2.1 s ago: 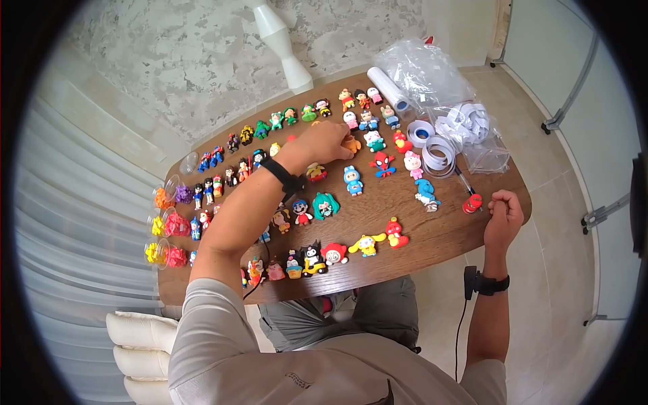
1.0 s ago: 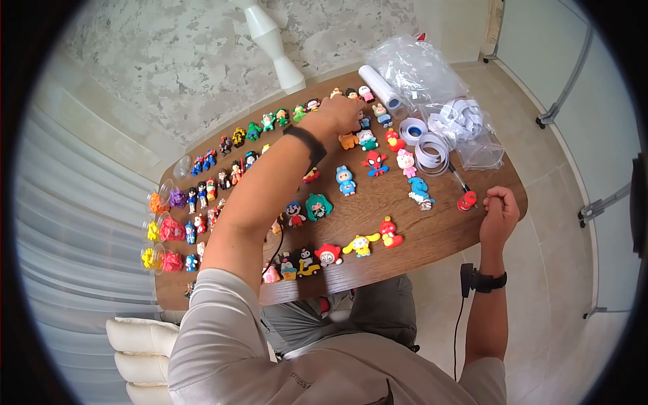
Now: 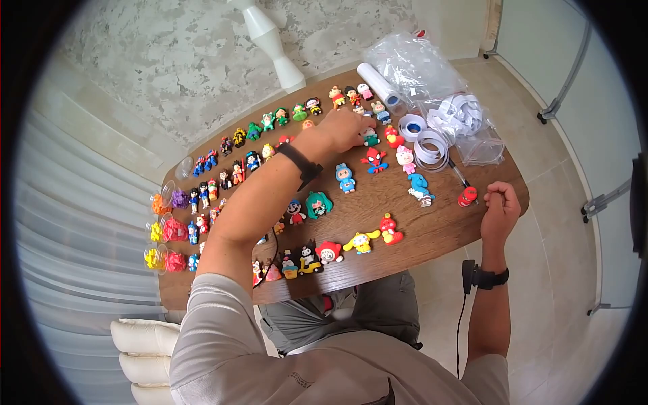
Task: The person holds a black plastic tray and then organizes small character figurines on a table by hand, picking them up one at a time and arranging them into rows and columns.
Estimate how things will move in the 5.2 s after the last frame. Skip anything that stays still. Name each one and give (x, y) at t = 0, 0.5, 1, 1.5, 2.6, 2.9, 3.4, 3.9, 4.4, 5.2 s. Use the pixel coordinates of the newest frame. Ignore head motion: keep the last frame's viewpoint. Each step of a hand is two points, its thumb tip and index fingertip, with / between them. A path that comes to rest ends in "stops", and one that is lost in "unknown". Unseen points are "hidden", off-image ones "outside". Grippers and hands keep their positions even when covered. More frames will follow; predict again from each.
yellow bunny figurine: (309, 172) (309, 172) (309, 172) (309, 172) (309, 172) (309, 172) (309, 172) (309, 172) (341, 178) (395, 189)
left hand: (361, 141)/(372, 125) (347, 140)/(341, 127) (367, 162)/(366, 142) (362, 160)/(362, 141) (327, 141)/(325, 128) (311, 164)/(309, 146) (311, 176)/(306, 152) (388, 250)/(387, 221) (315, 170)/(319, 146) (394, 198)/(387, 169)

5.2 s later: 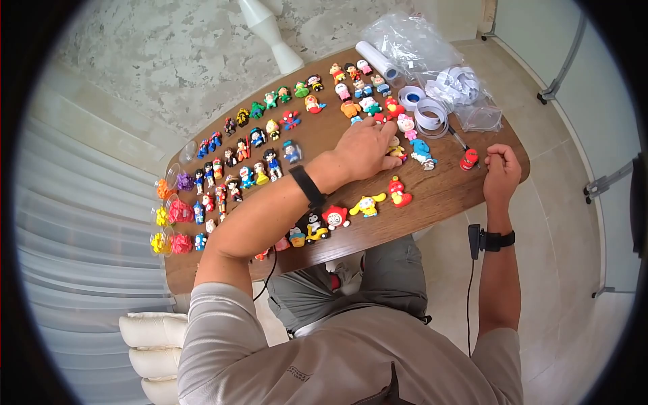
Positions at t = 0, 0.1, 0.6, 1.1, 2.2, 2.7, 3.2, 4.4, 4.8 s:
black-haired blue-robed figurine: (292, 152) (292, 152) (292, 152) (297, 144) (367, 158) stops
teal-haired Miku figurine: (323, 172) (323, 172) (323, 172) (323, 172) (325, 173) (361, 169) (417, 193) (313, 128) (330, 172)
left hand: (397, 162)/(389, 134) (398, 164)/(388, 136) (298, 147)/(302, 129) (295, 152)/(296, 131) (320, 187)/(321, 159) (356, 185)/(360, 153) (408, 207)/(413, 175) (308, 134)/(308, 121) (320, 149)/(323, 129)

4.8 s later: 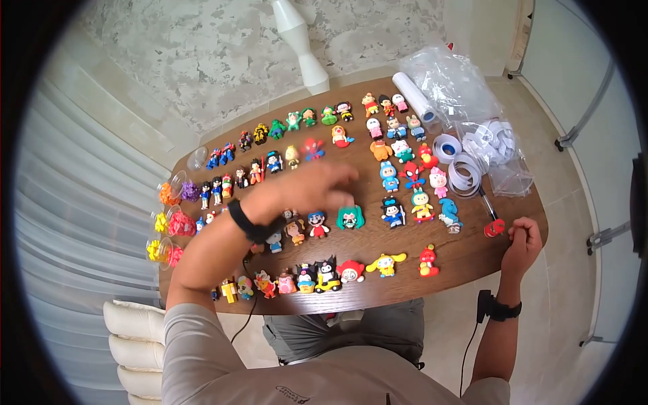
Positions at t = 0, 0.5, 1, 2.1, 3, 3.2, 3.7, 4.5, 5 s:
light green frog figurine: (328, 115) (328, 115) (328, 115) (328, 115) (328, 115) (328, 115) (330, 115) (361, 148) (361, 148)
left hand: (345, 196)/(352, 172) (349, 121)/(343, 100) (350, 116)/(346, 95) (355, 107)/(346, 94) (352, 112)/(349, 101) (328, 111)/(326, 95) (329, 124)/(326, 105) (331, 138)/(327, 118) (322, 161)/(324, 143)

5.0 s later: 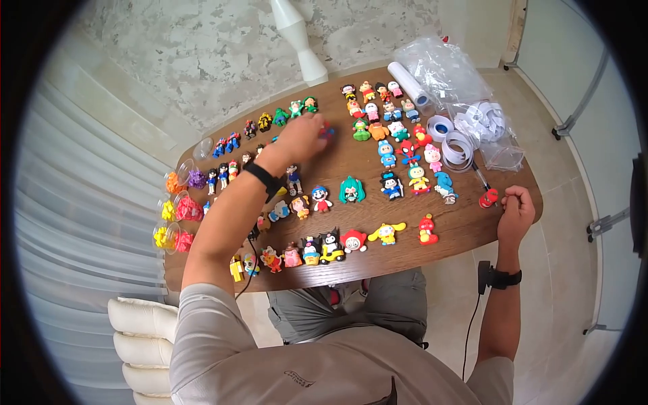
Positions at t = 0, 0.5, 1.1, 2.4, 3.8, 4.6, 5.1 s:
teal-haired Miku figurine: (351, 189) (351, 189) (363, 181) (365, 176) stops
Spider-Man figurine: (324, 132) (365, 151) stops
Mario figurine: (321, 198) (321, 198) hidden (375, 204) stops
left hand: (324, 142)/(325, 125) (363, 161)/(361, 142) (357, 194)/(358, 169) (374, 219)/(370, 193) (249, 285)/(255, 287) (258, 283)/(259, 287) (258, 285)/(261, 287)

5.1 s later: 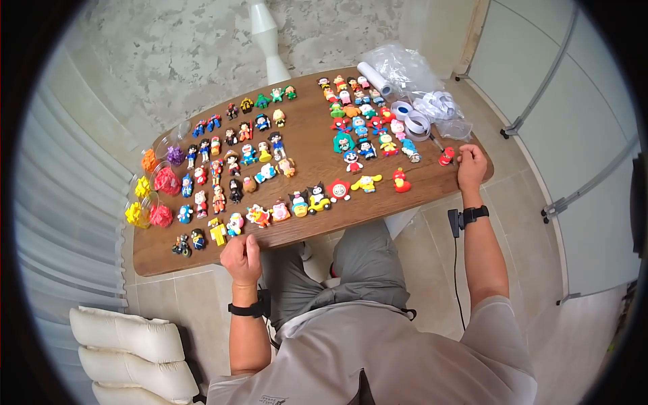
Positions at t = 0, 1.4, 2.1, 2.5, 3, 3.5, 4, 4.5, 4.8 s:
green-hooded figurine: (291, 93) (293, 89) (310, 84) stops
mint green and white figurine: (276, 95) (276, 95) (276, 95) (276, 93) (295, 85) (315, 91) stops
green Hulk figurine: (261, 100) (261, 100) (261, 100) (261, 100) (261, 100) (261, 100) (261, 100) (271, 93) (320, 110)
left hand: (249, 235)/(251, 241) (294, 98)/(290, 86) (294, 88)/(292, 74) (274, 98)/(273, 90) (292, 90)/(287, 82) (311, 94)/(306, 89) (294, 88)/(291, 78) (270, 100)/(269, 86) (315, 117)/(318, 98)

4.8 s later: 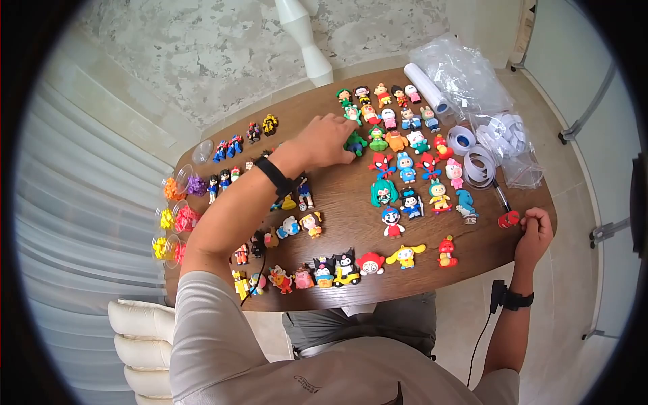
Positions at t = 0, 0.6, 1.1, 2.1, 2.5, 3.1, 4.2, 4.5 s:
pale blonde figurine: (305, 149) (305, 149) (338, 157) (364, 167) stops
boy figurine in blue jacket: (305, 192) (305, 192) (305, 192) (305, 192) (305, 192) (316, 186) stops
left hand: (349, 154)/(353, 125) (315, 142)/(313, 121) (335, 168)/(337, 142) (335, 160)/(334, 139) (303, 198)/(304, 169) (323, 181)/(323, 157) (370, 188)/(373, 162) (383, 198)/(379, 179)

